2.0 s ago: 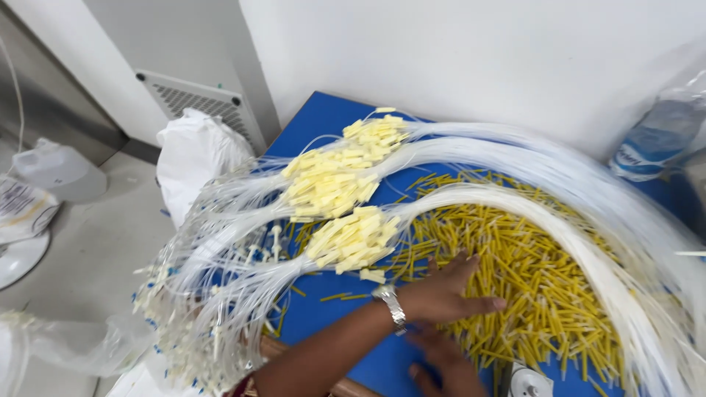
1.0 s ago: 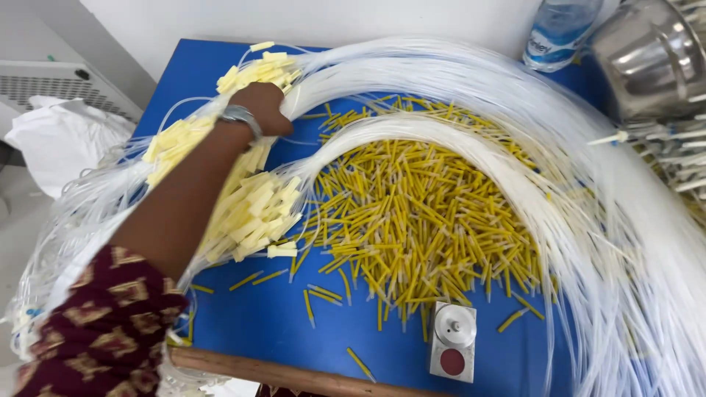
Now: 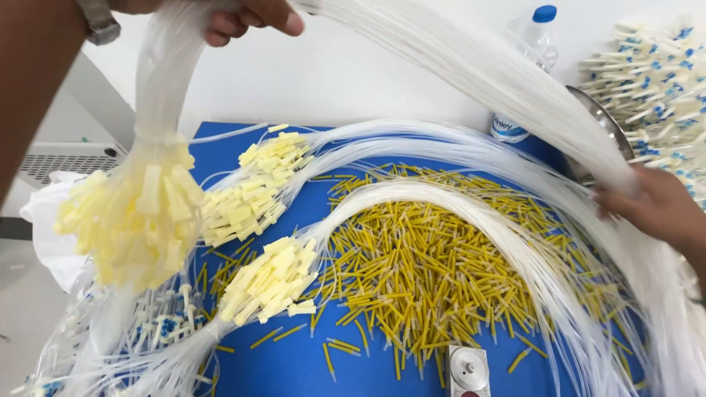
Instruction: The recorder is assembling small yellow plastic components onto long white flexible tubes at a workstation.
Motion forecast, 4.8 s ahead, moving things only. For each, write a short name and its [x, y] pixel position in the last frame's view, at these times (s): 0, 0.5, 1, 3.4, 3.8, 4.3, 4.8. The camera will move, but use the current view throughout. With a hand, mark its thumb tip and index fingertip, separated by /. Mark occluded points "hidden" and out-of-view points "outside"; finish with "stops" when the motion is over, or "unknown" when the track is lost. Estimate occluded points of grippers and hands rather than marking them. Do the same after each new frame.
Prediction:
bundle of white tubes with pale yellow clamps: [441, 42] [637, 67] [609, 233] [428, 186] [415, 180] [421, 173] [401, 185]
left hand: [300, 44]/[287, 38] [539, 76]/outside [557, 187]/[576, 181] [552, 392]/[551, 377] [430, 390]/[437, 371] outside outside
right hand: [601, 199]/[600, 190] outside [618, 366]/[601, 344] outside [551, 382]/[540, 380] [534, 381]/[526, 373] outside/[501, 396]

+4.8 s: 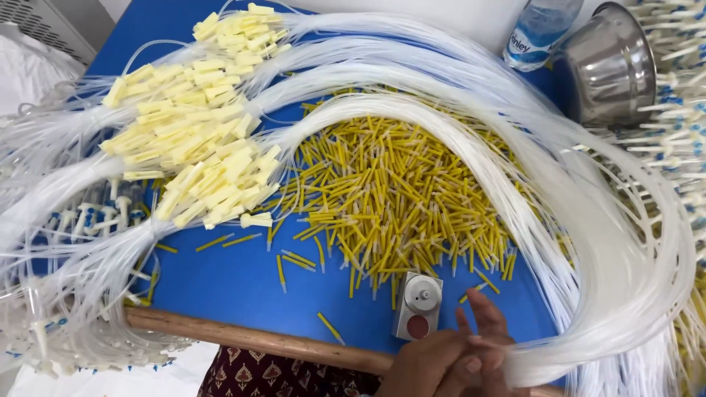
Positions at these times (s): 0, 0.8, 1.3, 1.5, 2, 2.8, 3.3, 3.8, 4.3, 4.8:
left hand: [478, 366]/[489, 346] [449, 368]/[442, 335] [475, 366]/[456, 355] [454, 379]/[441, 368] [460, 384]/[469, 366] outside/[483, 372] outside/[424, 387] [468, 396]/[476, 385] [478, 383]/[487, 380] [476, 372]/[499, 363]
right hand: [501, 354]/[482, 339] [508, 344]/[512, 324] [516, 360]/[517, 345] [560, 352]/[562, 346] [539, 356]/[547, 348] [538, 371]/[542, 374] [547, 359]/[549, 356] [520, 363]/[525, 357] [535, 362]/[540, 356] [526, 349]/[529, 340]

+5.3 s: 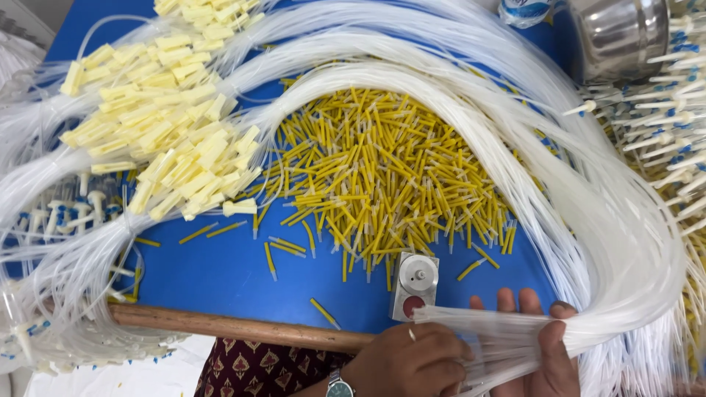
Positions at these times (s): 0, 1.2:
left hand: [458, 382]/[451, 379] [400, 359]/[400, 343]
right hand: [559, 327]/[559, 317] [569, 369]/[563, 360]

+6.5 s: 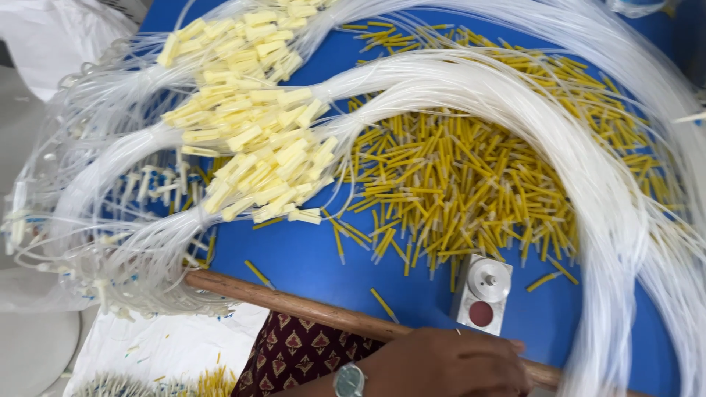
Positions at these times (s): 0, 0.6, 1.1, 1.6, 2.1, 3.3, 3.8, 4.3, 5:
bundle of white tubes with pale yellow clamps: [496, 77] [488, 73] [488, 82] [487, 80] [489, 84] [480, 87] [456, 83] [484, 91] [490, 96]
small yellow component with clear tip: [384, 305] [380, 308] [418, 319] [463, 347] [472, 361] hidden hidden hidden hidden
small yellow component with clear tip: [258, 273] [258, 273] [258, 273] [258, 273] [258, 273] [258, 273] [247, 277] [431, 331] [466, 362]
left hand: outside/[533, 377] [356, 308]/[364, 303] [426, 330]/[423, 320] [449, 346]/[460, 341] [457, 358]/[472, 357] [462, 374]/[468, 363] [225, 287]/[229, 280] [441, 339]/[445, 336] [466, 368]/[478, 367]
right hand: [511, 393]/[523, 376] [489, 356]/[509, 330] [495, 348]/[509, 331] [500, 365]/[504, 356] [496, 389]/[498, 387] outside/[476, 385] [483, 354]/[493, 339] [510, 353]/[512, 344] [504, 396]/[498, 392]

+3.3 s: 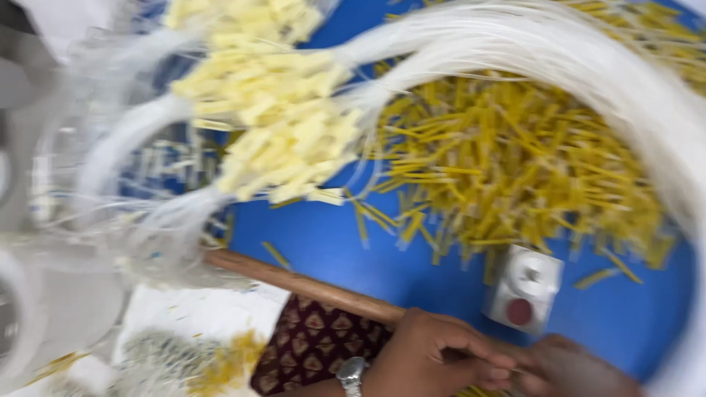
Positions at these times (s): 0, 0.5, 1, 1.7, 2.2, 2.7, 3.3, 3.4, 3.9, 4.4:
bundle of white tubes with pale yellow clamps: [535, 31] [505, 28] [543, 35] [549, 41] [541, 40] [549, 39] [538, 47] stops
small yellow component with clear tip: [276, 255] [260, 257] [465, 325] [507, 361] hidden hidden hidden hidden hidden hidden
small yellow component with clear tip: [436, 240] [436, 240] [436, 240] [436, 240] [436, 240] [440, 245] [479, 295] [478, 291] [520, 346] hidden
left hand: [498, 369]/[505, 357] [242, 263]/[246, 256] [475, 331]/[479, 326] [503, 366]/[518, 364] [512, 364]/[522, 359] [445, 271]/[417, 263] [468, 327]/[458, 313] [480, 336]/[473, 332] [489, 365]/[505, 367] [508, 361]/[516, 351]
right hand: [522, 382]/[506, 367] [517, 338]/[529, 323] [552, 344]/[554, 333] [540, 386]/[533, 381] [524, 376]/[514, 372] [533, 357]/[543, 348] [547, 365]/[545, 356] [545, 352]/[555, 355] outside/[531, 393] [522, 376]/[516, 370]

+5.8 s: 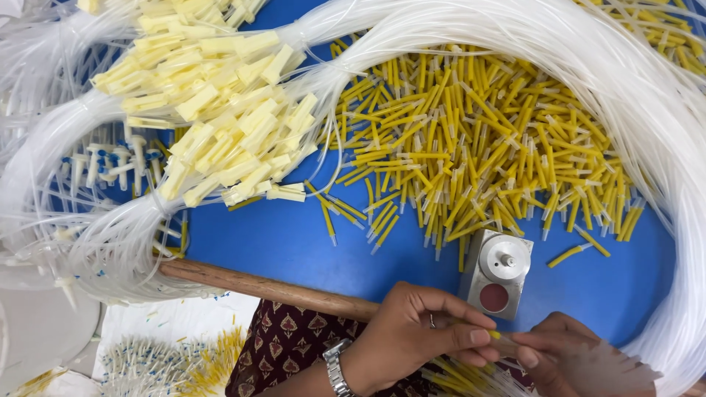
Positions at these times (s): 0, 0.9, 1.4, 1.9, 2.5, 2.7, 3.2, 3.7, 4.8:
bundle of white tubes with pale yellow clamps: [513, 17] [521, 18] [522, 16] [521, 11] [527, 13] stops
small yellow component with clear tip: [493, 334] [508, 347] hidden hidden hidden hidden hidden hidden hidden
small yellow component with clear tip: [384, 234] [384, 234] [384, 234] [390, 222] [488, 322] [476, 296] [497, 341] [514, 355] hidden
small yellow component with clear tip: hidden hidden hidden hidden [414, 261] [414, 261] [414, 261] [414, 261] [505, 338]
left hand: [480, 332]/[491, 325] [497, 345]/[506, 338] [424, 333]/[427, 330] [373, 238]/[368, 235] [479, 335]/[489, 313] [468, 309]/[482, 276] [496, 343]/[511, 341] [499, 350]/[507, 342] [480, 332]/[503, 326]
right hand: [527, 351]/[523, 339] [521, 353]/[509, 360] [561, 347]/[553, 344] [520, 313]/[530, 302] [528, 336]/[536, 327] [518, 336]/[524, 313] [535, 363]/[530, 353] [524, 354]/[521, 340] [541, 348]/[540, 346]

